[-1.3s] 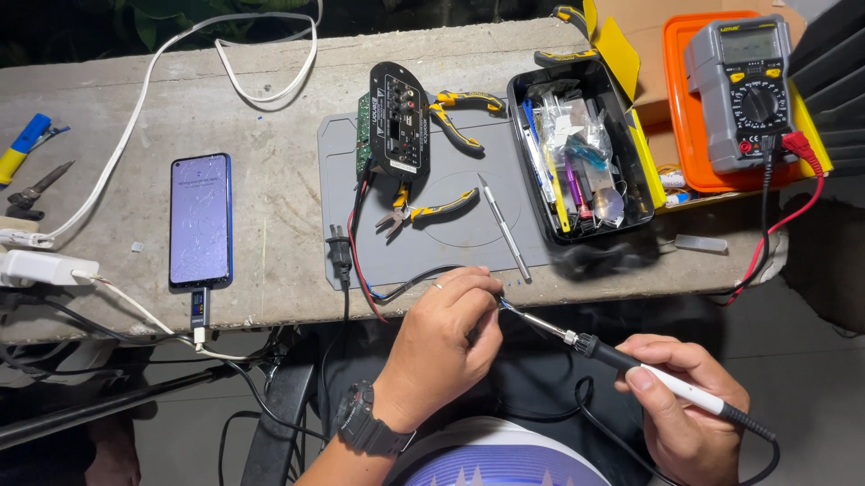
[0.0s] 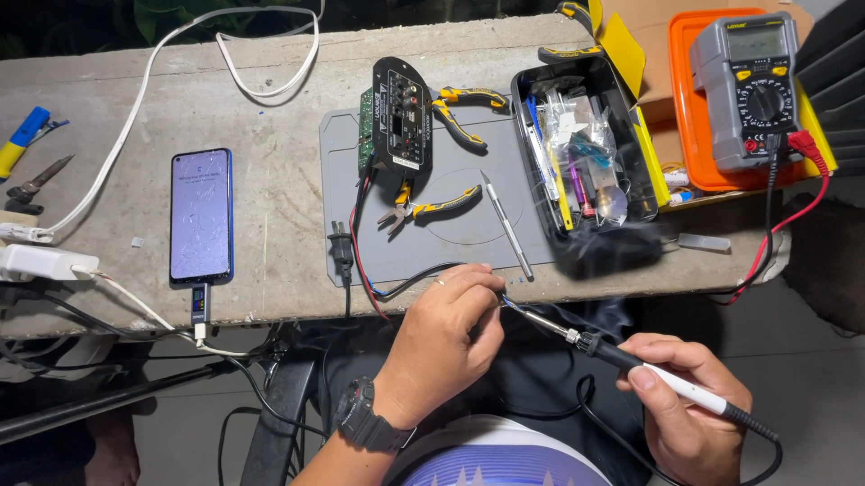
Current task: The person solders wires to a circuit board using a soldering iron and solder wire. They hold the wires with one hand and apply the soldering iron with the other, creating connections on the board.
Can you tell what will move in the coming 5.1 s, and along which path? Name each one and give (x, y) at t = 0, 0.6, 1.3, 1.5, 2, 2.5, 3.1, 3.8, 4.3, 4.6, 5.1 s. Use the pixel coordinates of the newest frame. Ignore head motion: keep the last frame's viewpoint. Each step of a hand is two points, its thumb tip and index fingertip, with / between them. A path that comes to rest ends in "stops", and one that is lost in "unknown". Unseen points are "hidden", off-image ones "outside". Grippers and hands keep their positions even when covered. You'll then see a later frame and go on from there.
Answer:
black and white soldering iron: (616, 356) (620, 354) (619, 354) (618, 353) (615, 354) (616, 354) (615, 353) (622, 354) (645, 359) (652, 360) hidden
black cable with blue wire splice: (504, 300) (503, 299) (504, 299) (503, 299) (505, 299) (504, 299) (505, 298) (507, 298) (512, 298) (516, 296) (446, 324)
left hand: (489, 303)/(487, 317) (488, 304)/(484, 317) (491, 303)/(485, 321) (496, 304)/(485, 321) (497, 304)/(486, 321) (494, 303)/(490, 315) (494, 302)/(486, 319) (492, 300)/(485, 317) (493, 299)/(486, 315) (492, 297)/(488, 306) (384, 251)/(391, 256)
right hand: (638, 373)/(641, 357) (642, 371)/(646, 356) (642, 370)/(645, 357) (640, 371)/(643, 358) (638, 372)/(640, 356) (639, 371)/(643, 356) (637, 371)/(641, 355) (646, 374)/(650, 356) (668, 377)/(673, 362) (674, 384)/(680, 366) unknown

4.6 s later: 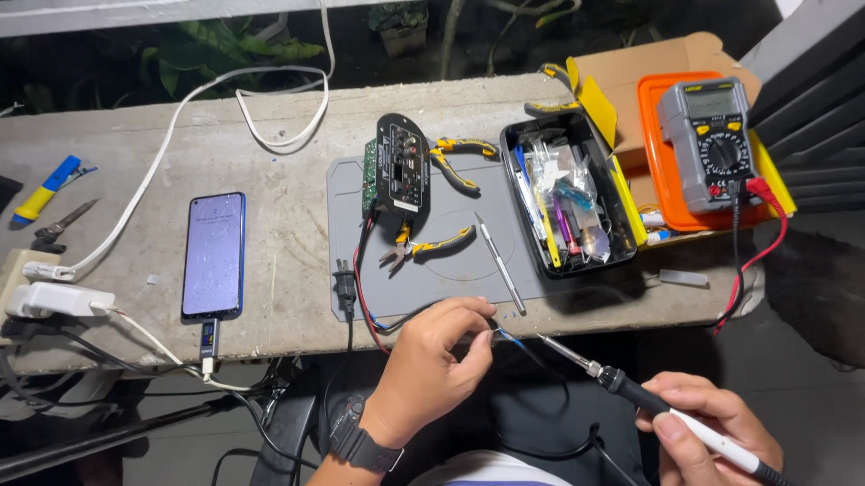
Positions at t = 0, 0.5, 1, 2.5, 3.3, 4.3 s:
black and white soldering iron: (638, 394) hidden hidden (290, 311) (238, 304) outside
black cable with blue wire splice: (504, 333) (439, 360) stops
left hand: (484, 334)/(481, 343) (383, 291)/(390, 296) (312, 233)/(317, 220) (294, 388)/(326, 368) (232, 405)/(286, 355) outside

